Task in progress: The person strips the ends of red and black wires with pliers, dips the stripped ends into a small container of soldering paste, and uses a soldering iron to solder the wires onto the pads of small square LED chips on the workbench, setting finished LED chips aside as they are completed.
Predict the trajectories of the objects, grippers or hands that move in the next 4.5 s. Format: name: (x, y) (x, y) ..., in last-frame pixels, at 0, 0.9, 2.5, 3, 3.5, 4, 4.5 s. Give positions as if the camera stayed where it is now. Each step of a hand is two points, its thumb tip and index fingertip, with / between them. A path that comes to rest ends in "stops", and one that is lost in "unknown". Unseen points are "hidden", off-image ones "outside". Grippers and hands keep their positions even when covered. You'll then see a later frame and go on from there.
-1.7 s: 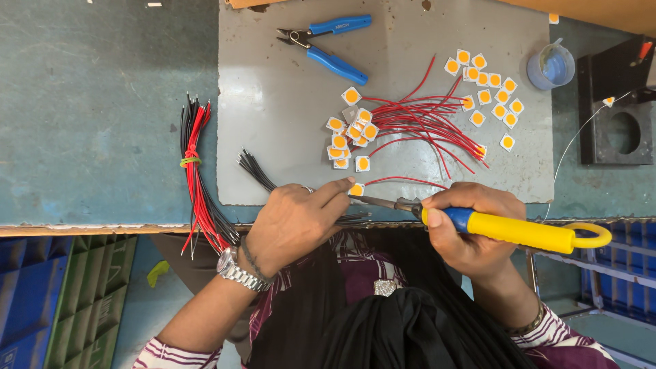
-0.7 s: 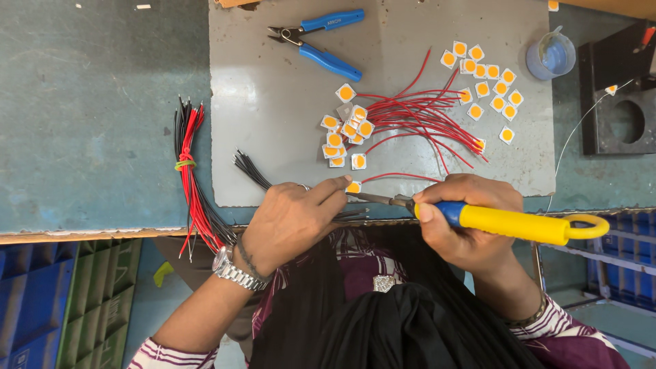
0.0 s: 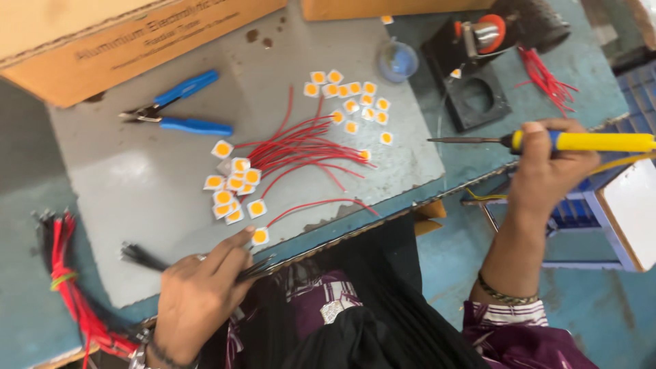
yellow and blue soldering iron: (559, 141) (630, 156) hidden (574, 89) stops
bunch of black wires: (190, 271) (155, 275) (121, 327) (332, 283) (433, 243) (442, 184) (393, 68)
square LED chip with red lead: (260, 236) (200, 225) outside stops
thin silver solder wire: (443, 137) (443, 137) (443, 137) (443, 137) (464, 218) (482, 193) (436, 139)
left hand: (251, 278)/(240, 263) (199, 254)/(188, 252) (101, 264)/(87, 262) (364, 279)/(358, 260) (448, 246)/(451, 226) (467, 181)/(471, 178) (411, 101)/(409, 89)
right hand: (530, 126)/(527, 132) (622, 136)/(613, 137) unknown

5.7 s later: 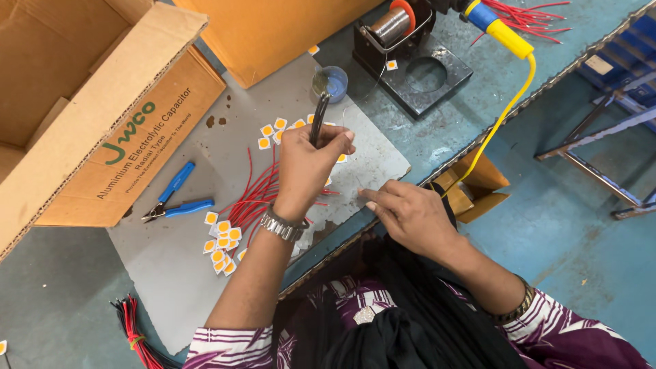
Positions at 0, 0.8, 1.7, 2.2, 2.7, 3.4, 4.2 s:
yellow and blue soldering iron: (490, 23) (490, 23) (490, 23) (489, 15) (564, 122) (444, 157) (435, 158)
bunch of black wires: (316, 128) (321, 128) (237, 252) (193, 317) (210, 318) (197, 337) (195, 339)
thin silver solder wire: (355, 169) (353, 124) hidden hidden hidden (365, 168) (365, 168)
left hand: (349, 135)/(347, 135) (341, 131)/(330, 133) (146, 335)/(137, 338) (201, 307)/(186, 311) (218, 296)/(209, 298) (227, 298)/(221, 299) (226, 297)/(222, 299)
right hand: (370, 208)/(361, 192) (355, 117)/(355, 108) (442, 106)/(453, 78) outside (559, 110)/(560, 104) (432, 155)/(439, 152) (425, 153)/(432, 151)

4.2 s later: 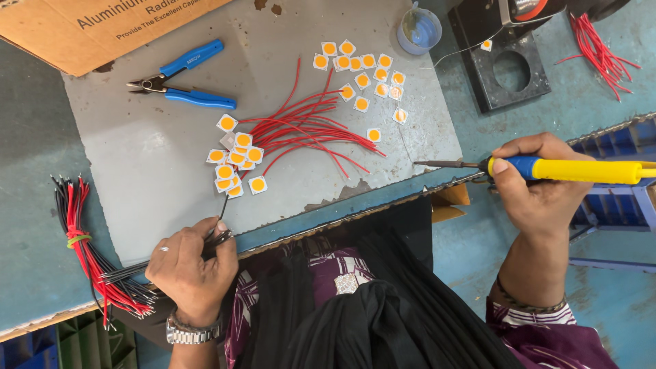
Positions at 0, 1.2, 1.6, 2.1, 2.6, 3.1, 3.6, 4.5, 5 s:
yellow and blue soldering iron: (537, 169) (535, 155) (543, 185) (380, 205) (278, 202) (269, 210) (318, 203) (341, 175) (320, 190)
bunch of black wires: (169, 261) (158, 275) (158, 281) (153, 263) (180, 238) (184, 242) (184, 242) (191, 238) (191, 237)
square LED chip with red lead: (235, 191) (235, 191) (235, 191) (235, 191) (235, 191) (229, 193) (228, 193) (223, 192) (219, 192)
left hand: (216, 225)/(213, 226) (203, 238)/(198, 236) (197, 242)/(190, 238) (198, 229)/(190, 227) (221, 222)/(210, 222) (223, 236)/(215, 231) (230, 235)/(216, 223) (233, 227)/(215, 210) (232, 224)/(216, 210)
right hand: (500, 157)/(503, 158) (500, 152)/(504, 150) (508, 172)/(510, 159) (353, 207)/(354, 186) (261, 197)/(241, 191) (257, 207)/(235, 197) (294, 209)/(290, 177) (308, 181)/(310, 167) (287, 196)/(284, 183)

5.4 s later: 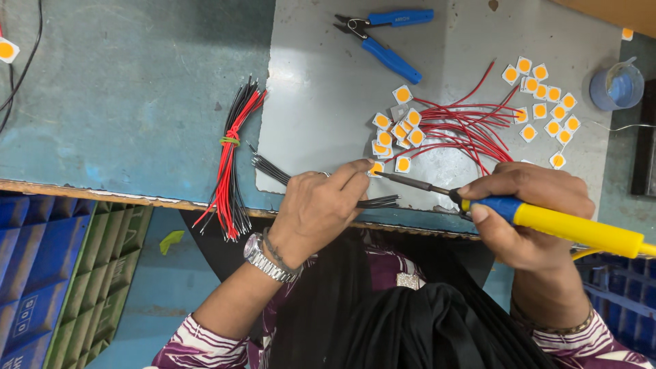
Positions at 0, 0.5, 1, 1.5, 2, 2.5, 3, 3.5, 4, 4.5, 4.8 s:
yellow and blue soldering iron: (518, 213) (536, 211) (589, 243) (481, 235) (487, 236) (541, 248) (555, 254) (552, 263) (525, 245) (510, 233) (502, 237)
bunch of black wires: (320, 194) (319, 193) (260, 232) (291, 214) (317, 200) (338, 188) (350, 194) (341, 194) stops
square LED chip with red lead: (376, 168) (375, 169) (309, 166) (341, 95) stops
square LED chip with red lead: (403, 165) (403, 165) (403, 165) (403, 165) (403, 165) (403, 165) (412, 175) (404, 177) stops
left hand: (359, 198)/(357, 183) (359, 199)/(357, 184) (293, 192)/(285, 192) (327, 118)/(325, 108) (353, 151)/(353, 138) (372, 192)/(375, 184) (387, 192)/(396, 179) (381, 196)/(381, 192) stops
right hand: (477, 203)/(476, 188) (495, 204)/(497, 188) (578, 245)/(577, 211) (454, 238)/(467, 205) (462, 233)/(478, 204) (518, 247)/(530, 213) (532, 253)/(542, 219) (531, 261)/(536, 224) (499, 233)/(499, 221) (483, 220)/(483, 209) (476, 229)/(477, 217)

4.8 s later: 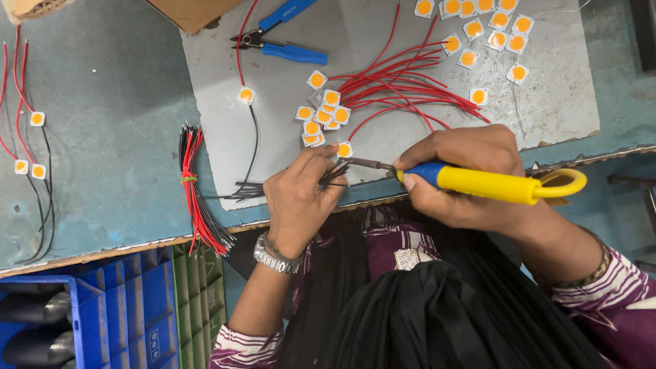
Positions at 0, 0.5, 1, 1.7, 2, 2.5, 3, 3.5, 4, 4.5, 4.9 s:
yellow and blue soldering iron: (441, 176) (445, 171) (439, 172) (454, 167) (552, 152) (639, 127) outside outside outside (557, 153) (553, 156)
bunch of black wires: (291, 186) (291, 184) (290, 184) (291, 184) (293, 187) (203, 200) (199, 182) (242, 187) (251, 182) (246, 161) (256, 152)
square LED chip with red lead: (343, 150) (344, 149) (343, 147) (343, 149) (345, 151) (221, 128) (219, 119) (201, 95) stops
left hand: (335, 173)/(329, 169) (339, 174)/(329, 168) (339, 175)/(330, 169) (341, 176)/(330, 170) (339, 174)/(332, 172) (228, 156)/(217, 158) (210, 148)/(209, 146) (256, 162)/(260, 164) (272, 160)/(264, 154) (283, 136)/(275, 132) (297, 140)/(299, 115)
right hand: (409, 177)/(408, 164) (413, 169)/(413, 157) (407, 170)/(406, 159) (421, 166)/(420, 154) (513, 144)/(514, 128) outside/(634, 150) outside outside outside (523, 157)/(527, 116) (517, 157)/(520, 125)

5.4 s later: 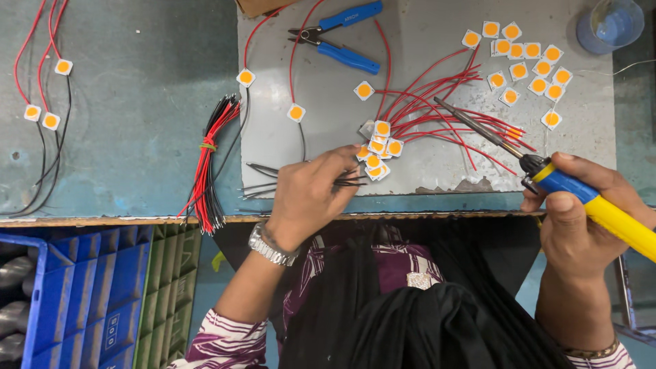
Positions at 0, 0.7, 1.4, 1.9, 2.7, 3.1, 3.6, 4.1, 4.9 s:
yellow and blue soldering iron: (589, 201) (541, 210) (379, 175) (392, 183) (504, 217) (474, 213) (453, 226) (457, 224) (449, 218)
bunch of black wires: (304, 181) (295, 200) (288, 202) (291, 203) (298, 207) stops
square LED chip with red lead: (362, 153) (352, 172) (349, 182) stops
left hand: (352, 178)/(347, 166) (343, 200)/(332, 192) (336, 199)/(329, 193) (337, 196)/(328, 198) (336, 194)/(328, 200) (336, 196)/(329, 203) (341, 197)/(329, 203) (344, 201)/(330, 204) (340, 196)/(330, 200)
right hand: (558, 200)/(562, 169) (508, 210)/(513, 183) (369, 184)/(357, 164) (373, 187)/(366, 167) (469, 211)/(473, 197) (437, 207)/(442, 193) (419, 222)/(417, 209) (421, 217)/(421, 205) (416, 215)/(416, 202)

